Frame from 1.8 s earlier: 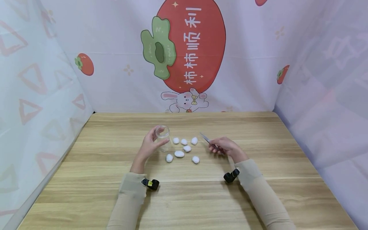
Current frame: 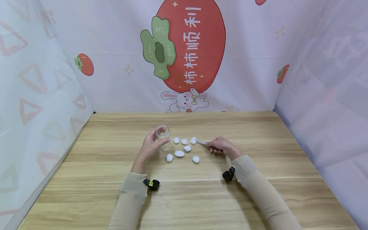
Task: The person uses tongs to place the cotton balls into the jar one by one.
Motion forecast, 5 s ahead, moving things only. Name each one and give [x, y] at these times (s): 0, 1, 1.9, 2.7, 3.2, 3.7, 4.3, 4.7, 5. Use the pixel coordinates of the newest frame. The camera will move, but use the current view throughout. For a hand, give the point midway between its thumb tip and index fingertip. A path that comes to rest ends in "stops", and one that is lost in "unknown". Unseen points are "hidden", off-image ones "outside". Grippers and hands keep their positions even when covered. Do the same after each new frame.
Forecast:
metal tweezers: [206, 145] [207, 144] [205, 137] [198, 131] [191, 133] [185, 132] [180, 133] stops
white cotton ball: [194, 141] [193, 138] [190, 131] [184, 126] [176, 127] [171, 127] [165, 127] [164, 129] [165, 147]
right hand: [207, 148] [207, 146] [206, 141] [200, 136] [194, 137] [188, 137] [182, 138] stops

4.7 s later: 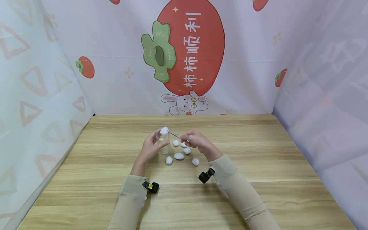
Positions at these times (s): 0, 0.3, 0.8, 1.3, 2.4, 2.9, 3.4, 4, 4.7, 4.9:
metal tweezers: [179, 136] [178, 136] [179, 136] [183, 137] [191, 141] [194, 144] [195, 145] [197, 146] stops
white cotton ball: [164, 131] [164, 149] stops
right hand: [181, 141] [180, 141] [182, 141] [185, 141] [192, 145] [195, 147] [197, 148] stops

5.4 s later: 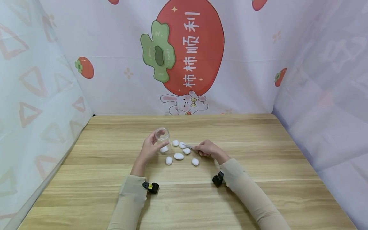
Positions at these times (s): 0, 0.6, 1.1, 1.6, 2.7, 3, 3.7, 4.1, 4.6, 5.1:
metal tweezers: [194, 148] [194, 148] [195, 147] [195, 145] [194, 140] [194, 140] [190, 136] [189, 135] [186, 135] [183, 136]
white cotton ball: [182, 145] [183, 144] [183, 142] [182, 140] [182, 134] [181, 133] [177, 129] [175, 128] [172, 128] [169, 128]
right hand: [196, 152] [196, 151] [196, 150] [196, 149] [196, 145] [195, 143] [191, 140] [190, 139] [187, 139] [184, 139]

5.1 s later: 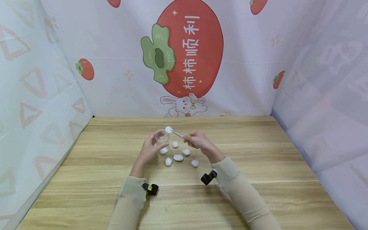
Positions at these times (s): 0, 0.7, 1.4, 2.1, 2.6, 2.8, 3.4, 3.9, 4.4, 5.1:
metal tweezers: [182, 137] [179, 137] [177, 138] [177, 138] [182, 138] [183, 138] [186, 140] [187, 143] [187, 144] [188, 146]
white cotton ball: [169, 130] [165, 131] [166, 149] stops
right hand: [183, 141] [180, 142] [178, 142] [179, 142] [183, 142] [184, 143] [187, 145] [188, 147] [189, 149] [191, 148]

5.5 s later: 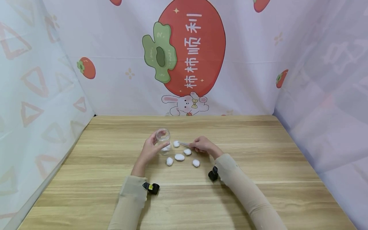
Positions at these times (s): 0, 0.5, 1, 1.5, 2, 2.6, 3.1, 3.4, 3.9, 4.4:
metal tweezers: [189, 146] [187, 146] [185, 147] [186, 146] [188, 144] [189, 144] [189, 140] [188, 138] [187, 136] [185, 135]
white cotton ball: [177, 144] [174, 145] [173, 145] [174, 144] [176, 142] [176, 141] [175, 137] [175, 134] [173, 132] [170, 129]
right hand: [191, 148] [189, 149] [189, 149] [189, 148] [191, 148] [191, 147] [191, 145] [190, 144] [189, 141] [187, 139]

